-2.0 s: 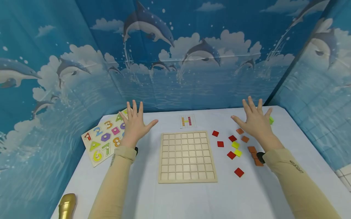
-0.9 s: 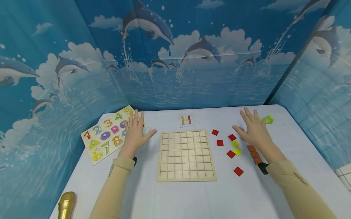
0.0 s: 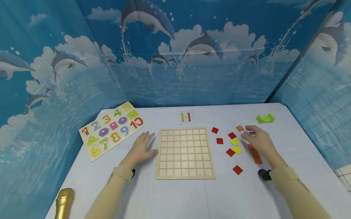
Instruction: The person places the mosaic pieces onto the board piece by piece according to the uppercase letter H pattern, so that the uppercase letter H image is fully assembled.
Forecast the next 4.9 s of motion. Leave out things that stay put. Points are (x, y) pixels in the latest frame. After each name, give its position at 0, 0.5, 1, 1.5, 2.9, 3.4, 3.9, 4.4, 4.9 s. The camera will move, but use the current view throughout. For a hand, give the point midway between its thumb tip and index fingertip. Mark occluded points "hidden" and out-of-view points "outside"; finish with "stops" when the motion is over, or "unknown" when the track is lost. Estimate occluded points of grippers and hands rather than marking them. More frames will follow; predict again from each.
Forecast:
orange square mosaic tile: (245, 136) (245, 136) (245, 135) (243, 133) (171, 138) stops
left hand: (161, 142) (164, 150) stops
right hand: (249, 131) (250, 134) (250, 135) (244, 133) (176, 136) (176, 137) (180, 135) (218, 134) (251, 136)

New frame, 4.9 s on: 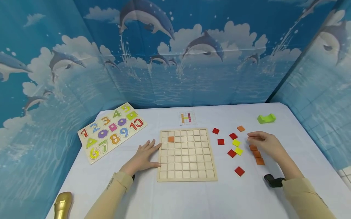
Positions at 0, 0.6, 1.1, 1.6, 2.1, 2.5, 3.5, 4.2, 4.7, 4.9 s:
orange square mosaic tile: (253, 148) (253, 148) (253, 147) (252, 147) (253, 146) (253, 146) (205, 138) (172, 143) stops
right hand: (252, 136) (256, 137) (256, 145) (256, 147) (256, 148) (255, 148) (211, 135) (178, 140) (176, 143) (176, 144)

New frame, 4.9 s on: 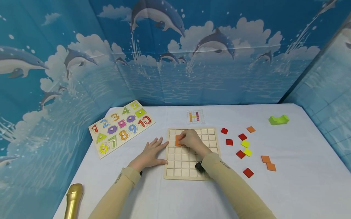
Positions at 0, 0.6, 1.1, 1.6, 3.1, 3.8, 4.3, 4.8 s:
orange square mosaic tile: (266, 159) (266, 159) (266, 159) (266, 159) (265, 160) (267, 159) (254, 151) (210, 148)
right hand: (184, 142) (184, 143) (211, 142) (259, 147) (269, 158) (270, 159) (256, 151) (213, 149)

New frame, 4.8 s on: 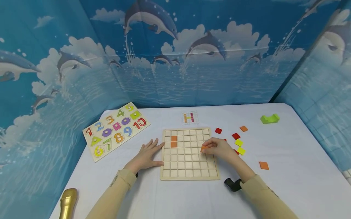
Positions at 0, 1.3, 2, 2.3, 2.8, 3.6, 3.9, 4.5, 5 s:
orange square mosaic tile: (204, 148) (174, 150) stops
right hand: (207, 148) (179, 149) (180, 150) (184, 149) (230, 154) (268, 156) (267, 158) (267, 163) (267, 166)

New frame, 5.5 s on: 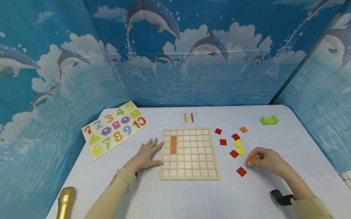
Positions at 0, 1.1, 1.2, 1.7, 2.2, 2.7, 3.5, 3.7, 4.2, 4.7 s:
orange square mosaic tile: (250, 159) (181, 155) (179, 155) (174, 157) stops
right hand: (253, 161) (185, 156) (183, 156) (179, 156) (179, 156) (181, 155) (236, 133) (246, 128) (252, 128) (250, 130)

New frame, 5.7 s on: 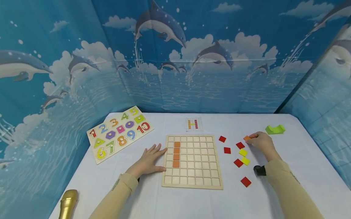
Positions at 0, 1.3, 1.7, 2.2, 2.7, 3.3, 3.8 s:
orange square mosaic tile: (247, 139) (212, 149) (189, 161) (177, 169) stops
right hand: (255, 140) (218, 148) (195, 160) (183, 167) (181, 170) (181, 170) (200, 160)

